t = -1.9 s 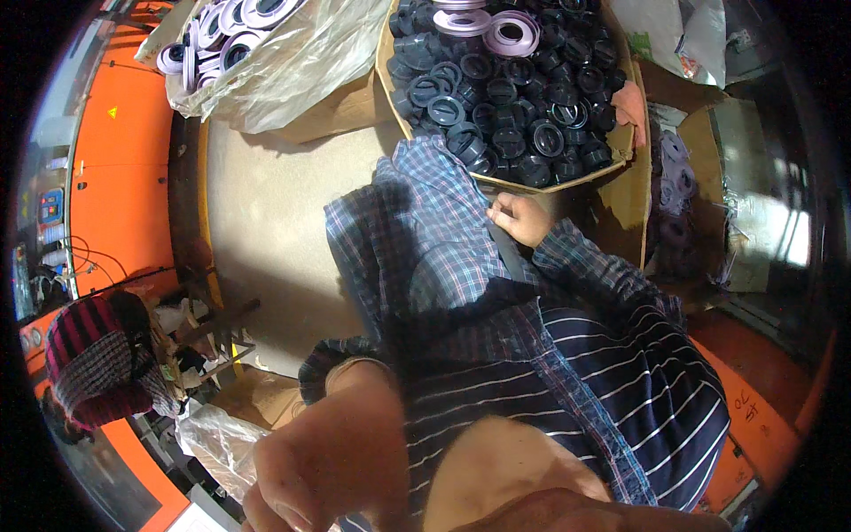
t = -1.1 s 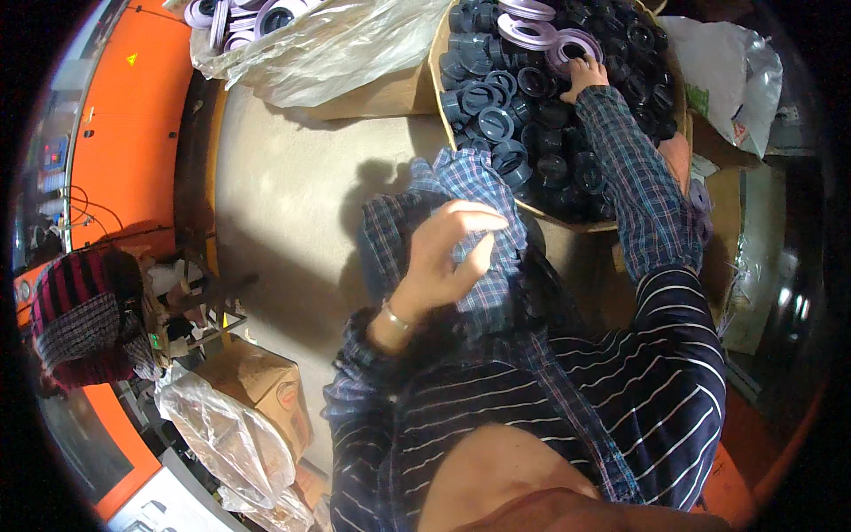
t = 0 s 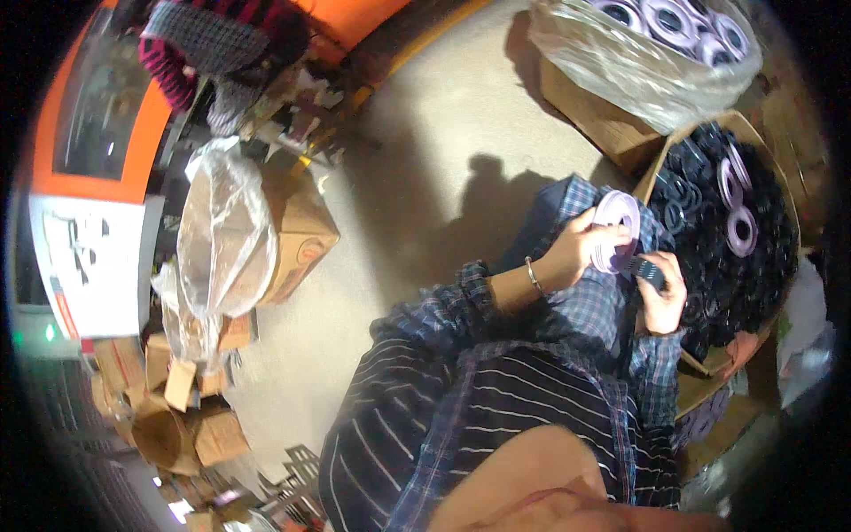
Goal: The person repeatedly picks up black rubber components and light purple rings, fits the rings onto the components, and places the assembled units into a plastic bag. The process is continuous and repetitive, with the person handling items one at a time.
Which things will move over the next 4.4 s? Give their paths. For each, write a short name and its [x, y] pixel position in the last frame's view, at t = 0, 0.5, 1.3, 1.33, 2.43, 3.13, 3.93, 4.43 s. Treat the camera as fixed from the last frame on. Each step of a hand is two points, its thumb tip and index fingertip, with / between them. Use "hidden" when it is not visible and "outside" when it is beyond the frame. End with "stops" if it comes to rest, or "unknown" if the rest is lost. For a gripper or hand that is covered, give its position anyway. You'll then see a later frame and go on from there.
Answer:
light purple ring: [616, 231] [615, 265] [650, 256] [648, 254] [636, 256] [648, 273] [647, 273] [633, 283]
black round rubber component: [648, 273] [641, 263] [659, 253] [657, 251] [655, 258] [657, 267] [654, 267] [645, 274]
left hand: [616, 237]/[626, 227] [623, 255]/[636, 238] [643, 301]/[657, 263] [643, 302]/[657, 262] [639, 281]/[647, 248] [644, 314]/[661, 272] stops
right hand: [635, 278]/[643, 256] [633, 267]/[657, 233] [691, 246]/[676, 228] [692, 246]/[674, 226] [640, 273]/[663, 242] [686, 270]/[666, 245] [687, 272]/[668, 248] unknown

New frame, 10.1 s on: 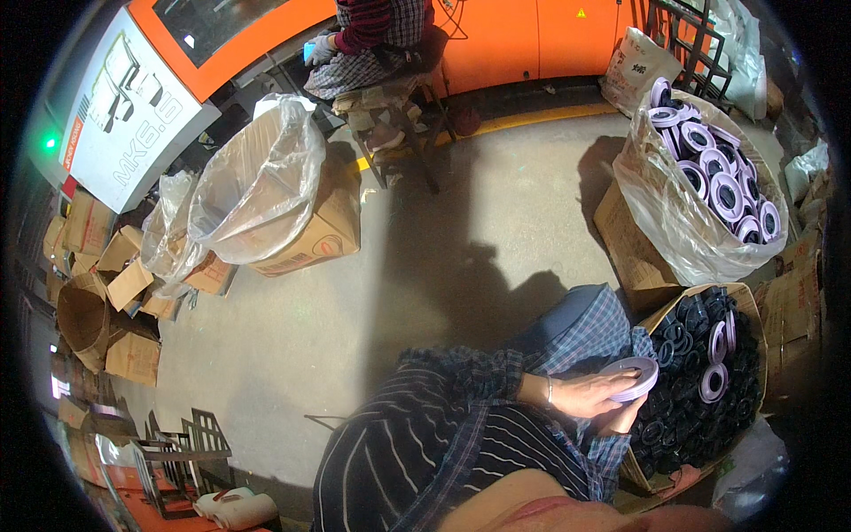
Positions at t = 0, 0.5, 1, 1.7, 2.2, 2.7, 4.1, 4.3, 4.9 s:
light purple ring: [628, 378] [630, 382] [636, 374] [630, 415] [715, 310] hidden hidden hidden hidden
light purple ring: [714, 382] [714, 382] [714, 382] [714, 382] [714, 382] [716, 378] [639, 377] stops
black round rubber component: [629, 376] [632, 380] [638, 384] [629, 411] [713, 319] hidden hidden hidden hidden
black round rubber component: hidden hidden hidden hidden hidden hidden [656, 427] [653, 428] [642, 386]
left hand: [613, 409]/[637, 379] [609, 414]/[637, 386] [621, 396]/[640, 371] [594, 419]/[623, 429] [616, 357]/[636, 341] [617, 365]/[628, 358] [627, 373]/[638, 375] [627, 375]/[638, 365] [626, 388]/[638, 375]
right hand: [649, 391]/[635, 368] [649, 394]/[637, 371] [646, 391]/[642, 377] [632, 418]/[635, 385] [734, 318]/[710, 304] [707, 372]/[722, 378] [645, 426]/[669, 426] [643, 427]/[662, 425] [627, 389]/[659, 380]

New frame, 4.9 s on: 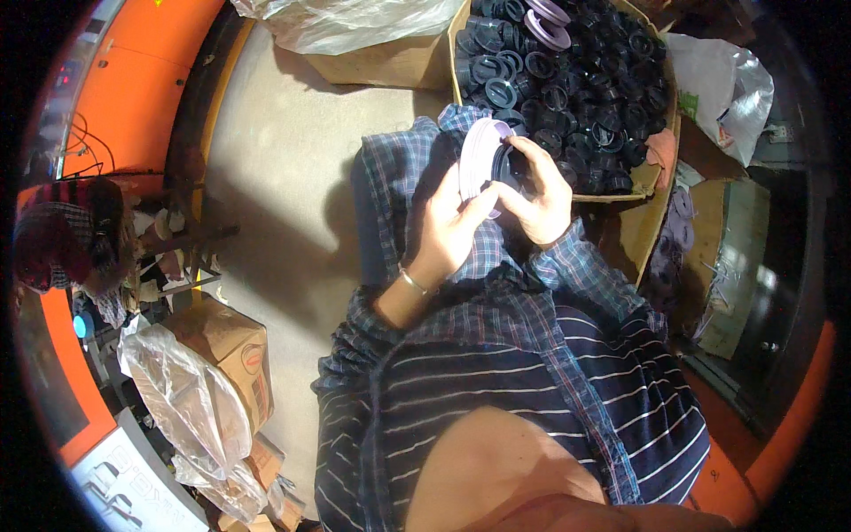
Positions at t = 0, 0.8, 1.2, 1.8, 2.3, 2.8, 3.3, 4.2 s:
light purple ring: [483, 165] [492, 170] [490, 159] [496, 156] outside hidden hidden hidden
light purple ring: [547, 9] [547, 9] [547, 9] [547, 9] [547, 9] [542, 6] [489, 13] [612, 150]
left hand: [487, 193]/[485, 164] [501, 208]/[486, 167] [497, 196]/[485, 161] [505, 198]/[491, 155] outside [506, 156]/[507, 131] [498, 142]/[495, 124] [489, 202]/[489, 167]
right hand: [493, 188]/[513, 138] [499, 192]/[517, 155] [513, 172]/[522, 147] [508, 181]/[516, 142] [539, 141]/[527, 161] [531, 9]/[552, 6] [482, 20]/[490, 14] [643, 141]/[626, 141]

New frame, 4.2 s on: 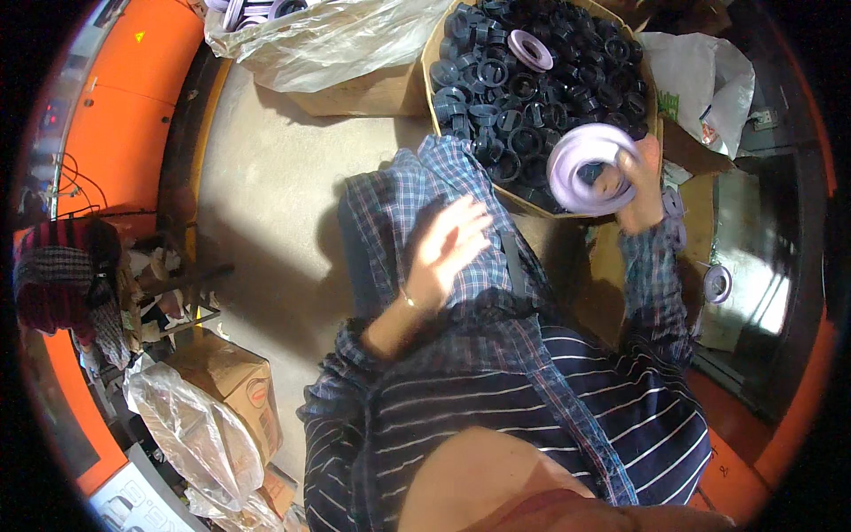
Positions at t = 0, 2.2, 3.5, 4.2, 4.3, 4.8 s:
light purple ring: [593, 169] [459, 188] [501, 191] [524, 228] [508, 185] hidden
black round rubber component: hidden [493, 174] [521, 192] [517, 224] [500, 186] hidden
left hand: [472, 236]/[470, 199] [486, 224]/[474, 187] [499, 233]/[495, 194] [504, 271]/[522, 242] [485, 224]/[503, 195] [459, 114]/[461, 85]
right hand: [624, 156]/[607, 157] [495, 170]/[479, 149] [507, 197]/[499, 174] [535, 200]/[494, 201] [542, 190]/[507, 204] [512, 60]/[530, 48]

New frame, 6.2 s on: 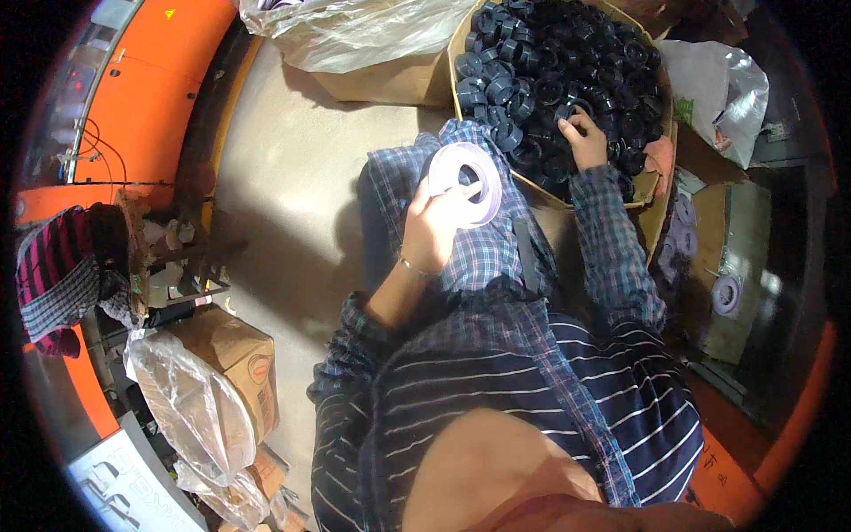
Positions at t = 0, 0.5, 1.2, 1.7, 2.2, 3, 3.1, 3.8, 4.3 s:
light purple ring: [465, 184] [490, 167] [496, 174] [497, 178] [498, 188] [526, 183] [526, 186] [516, 180] [521, 187]
black round rubber component: [572, 114] [511, 176] [516, 182] [517, 185] [513, 195] [522, 182] [520, 185] [527, 190] [520, 183]
left hand: [459, 199]/[469, 181] [496, 207]/[488, 170] [498, 207]/[491, 169] [493, 199]/[487, 167] [487, 196]/[486, 178] [518, 227]/[519, 192] [519, 230]/[526, 194] [512, 218]/[504, 181] [519, 230]/[521, 196]
right hand: [556, 125]/[560, 126] [505, 172]/[499, 152] [502, 195]/[521, 154] [497, 201]/[521, 156] [495, 211]/[520, 166] [532, 188]/[515, 177] [545, 181]/[510, 183] [521, 183]/[523, 183] [546, 176]/[517, 182]

